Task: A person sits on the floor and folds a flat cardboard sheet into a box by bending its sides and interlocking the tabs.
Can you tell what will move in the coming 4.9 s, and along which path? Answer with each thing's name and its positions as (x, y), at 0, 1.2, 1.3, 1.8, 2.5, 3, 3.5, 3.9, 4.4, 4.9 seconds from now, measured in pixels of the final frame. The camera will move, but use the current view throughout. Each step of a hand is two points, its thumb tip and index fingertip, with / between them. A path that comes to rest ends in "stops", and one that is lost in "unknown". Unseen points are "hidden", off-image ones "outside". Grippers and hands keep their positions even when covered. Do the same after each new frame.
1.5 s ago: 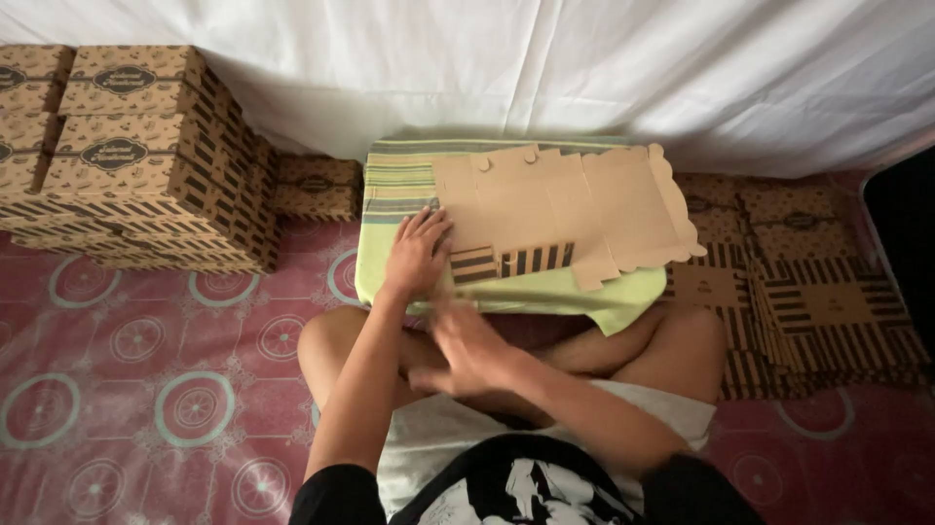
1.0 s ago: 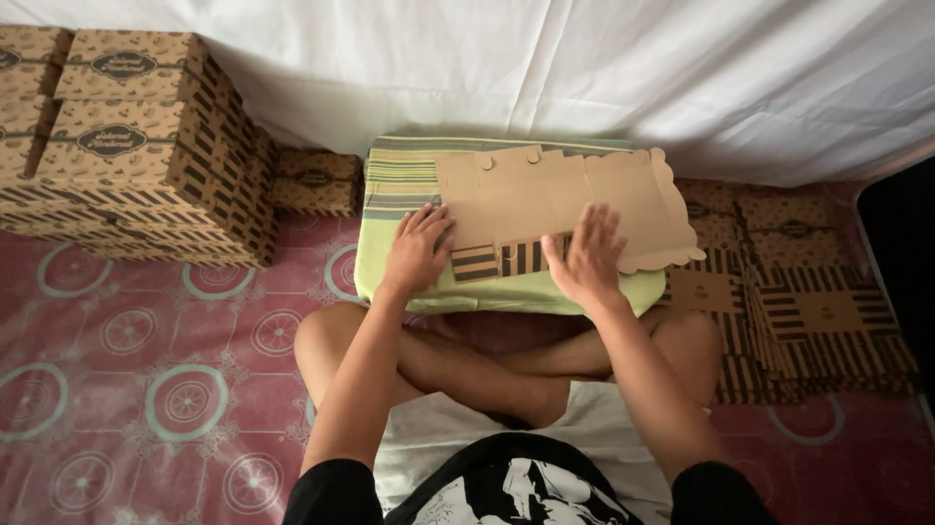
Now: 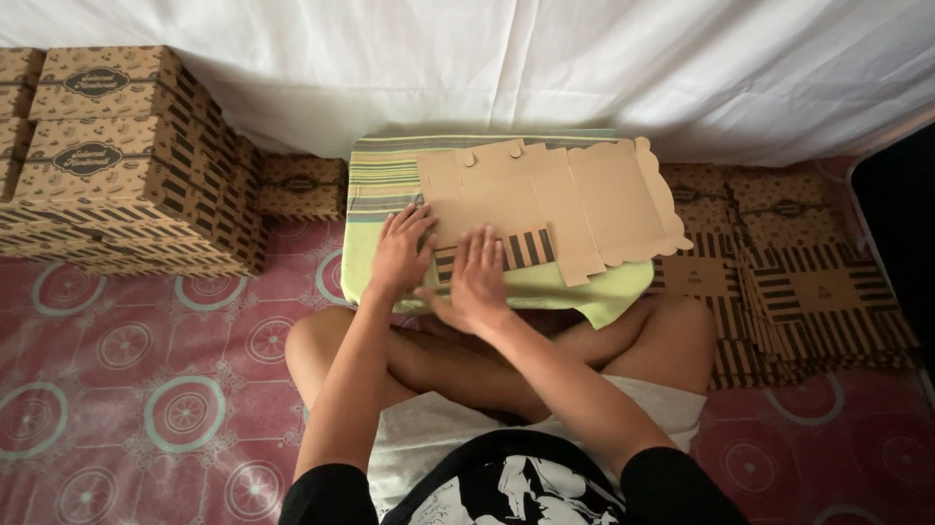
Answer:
flat die-cut cardboard box blank: (548, 207) (535, 204) (531, 204) (533, 203) (528, 199) stops
left hand: (435, 240)/(436, 219) (497, 252)/(499, 230) (506, 241)/(497, 207) (514, 234)/(494, 198) (511, 230)/(491, 197) stops
right hand: (412, 293)/(465, 235) (511, 345)/(514, 313) (510, 337)/(520, 300) (490, 297)/(533, 252) (478, 293)/(521, 233) (477, 284)/(524, 225) (483, 278)/(531, 217) (480, 288)/(525, 222) (480, 292)/(520, 213) (470, 281)/(522, 215)

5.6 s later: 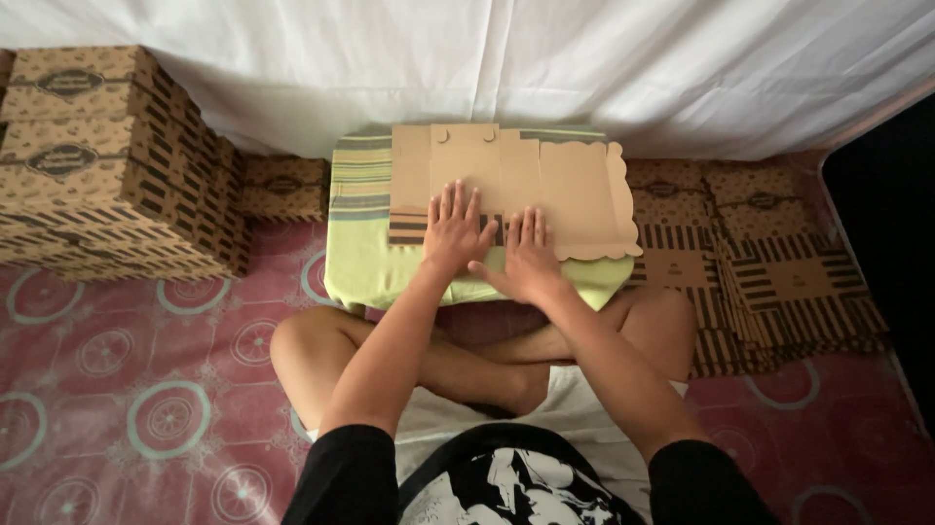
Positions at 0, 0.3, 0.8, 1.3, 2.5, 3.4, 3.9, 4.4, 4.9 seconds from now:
flat die-cut cardboard box blank: (511, 193) (513, 193) (511, 191) (510, 194) (510, 194) (483, 203) (476, 199) stops
left hand: (495, 221)/(474, 192) (496, 225)/(474, 194) (495, 223)/(473, 193) (494, 225)/(472, 195) (491, 232)/(471, 199) (375, 253)/(359, 227) (514, 252)/(501, 209) (518, 241)/(482, 196) (520, 243)/(482, 202)
right hand: (469, 265)/(517, 220) (462, 302)/(507, 235) (464, 303)/(503, 237) (463, 311)/(502, 238) (472, 289)/(483, 243) (508, 323)/(514, 303) (515, 292)/(537, 254) (498, 290)/(525, 240) (574, 260)/(599, 226)

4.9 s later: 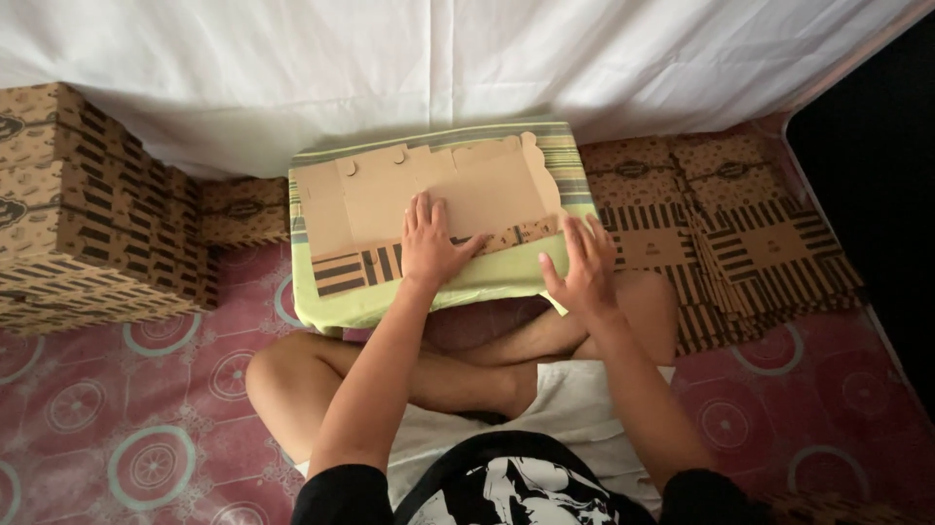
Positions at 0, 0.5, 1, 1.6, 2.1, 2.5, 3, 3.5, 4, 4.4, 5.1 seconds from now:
left hand: (484, 242)/(441, 204) (488, 241)/(441, 205) (485, 240)/(441, 205) (475, 224)/(442, 205) (496, 245)/(448, 204) (490, 248)/(445, 206) (485, 241)/(444, 206) stops
right hand: (539, 255)/(559, 218) (538, 266)/(555, 243) (491, 273)/(546, 222) (427, 313)/(471, 245) (525, 250)/(553, 215) (514, 252)/(563, 210) (457, 298)/(505, 233) (503, 277)/(515, 234) (470, 270)/(531, 215) (431, 310)/(484, 240) (505, 247)/(558, 198)

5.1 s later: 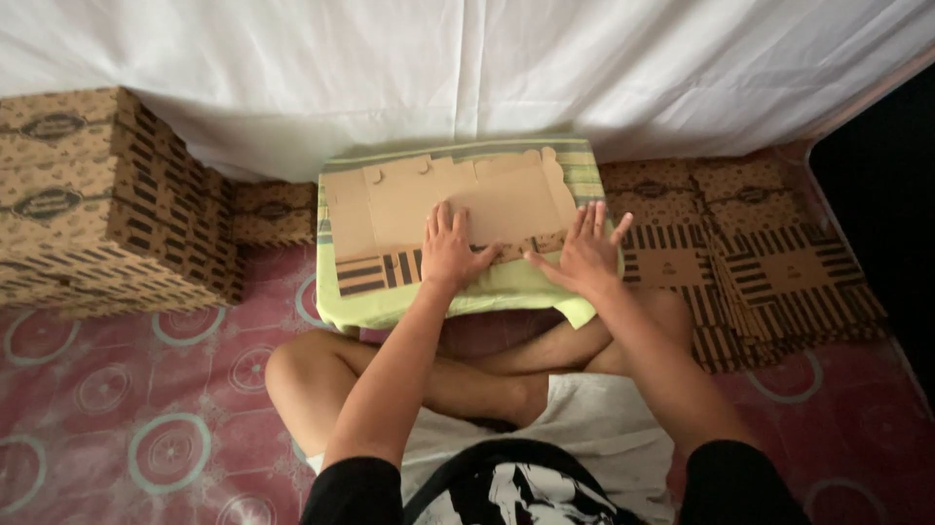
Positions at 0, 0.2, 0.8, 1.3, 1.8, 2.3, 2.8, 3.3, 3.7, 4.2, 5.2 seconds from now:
flat die-cut cardboard box blank: (450, 217) (450, 215) (451, 220) (450, 217) (452, 218) (459, 205) (462, 204) (469, 229) (466, 226) (454, 258) (448, 236)
left hand: (502, 250)/(465, 214) (503, 247)/(464, 213) (496, 243)/(464, 215) (506, 254)/(464, 213) (493, 233)/(465, 215) (396, 238)/(355, 216) (395, 304)/(385, 312) (352, 271)/(319, 265) (365, 262)/(332, 235) (381, 326)/(346, 318) (442, 318)/(436, 283)
right hand: (527, 256)/(581, 211) (509, 268)/(565, 220) (451, 320)/(497, 253) (552, 244)/(593, 210) (470, 296)/(524, 242) (483, 374)/(482, 349) (488, 325)/(489, 308) (488, 334)/(481, 329) (469, 320)/(460, 316) (456, 330)/(471, 323) (552, 269)/(579, 236)

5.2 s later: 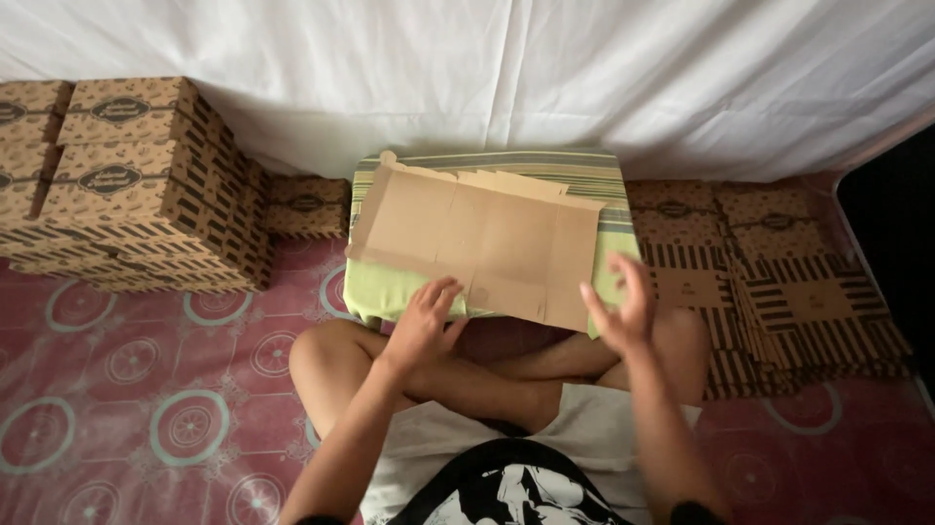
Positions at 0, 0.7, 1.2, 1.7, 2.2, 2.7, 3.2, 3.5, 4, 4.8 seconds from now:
left hand: (464, 322)/(462, 287) (494, 286)/(495, 283) (490, 247)/(474, 227) (488, 247)/(473, 226) (486, 249)/(475, 230) stops
right hand: (577, 282)/(607, 252) (564, 275)/(569, 252) (559, 255)/(585, 233) (500, 269)/(545, 231) (520, 278)/(483, 257) (576, 236)/(622, 204) (543, 246)/(586, 209) (520, 259)/(562, 219) (481, 284)/(516, 239) (556, 239)/(604, 212)

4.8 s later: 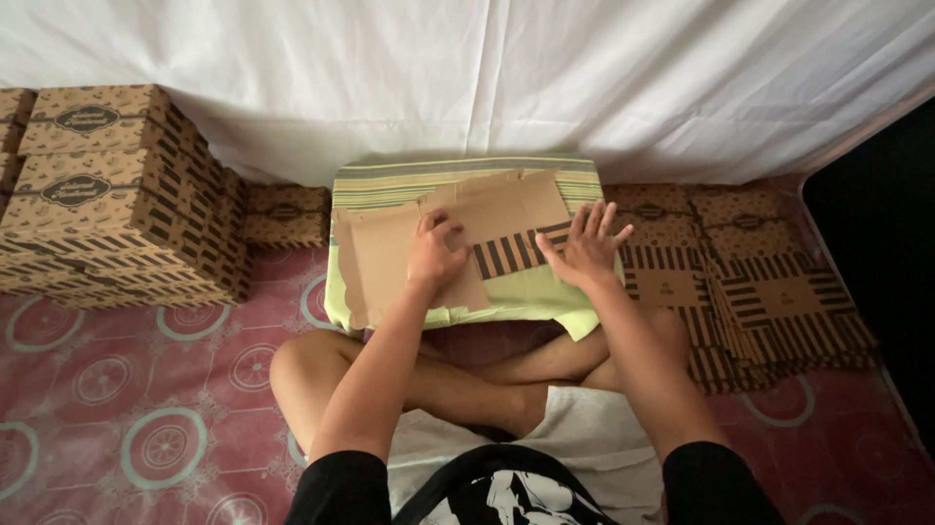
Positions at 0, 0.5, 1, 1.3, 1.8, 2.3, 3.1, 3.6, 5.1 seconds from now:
right hand: (537, 236)/(583, 209) (501, 255)/(548, 218) (445, 308)/(473, 257) (520, 242)/(534, 211) (529, 240)/(581, 212) (488, 253)/(541, 222) (537, 238)/(588, 209) (500, 254)/(553, 222) (558, 250)/(596, 215)

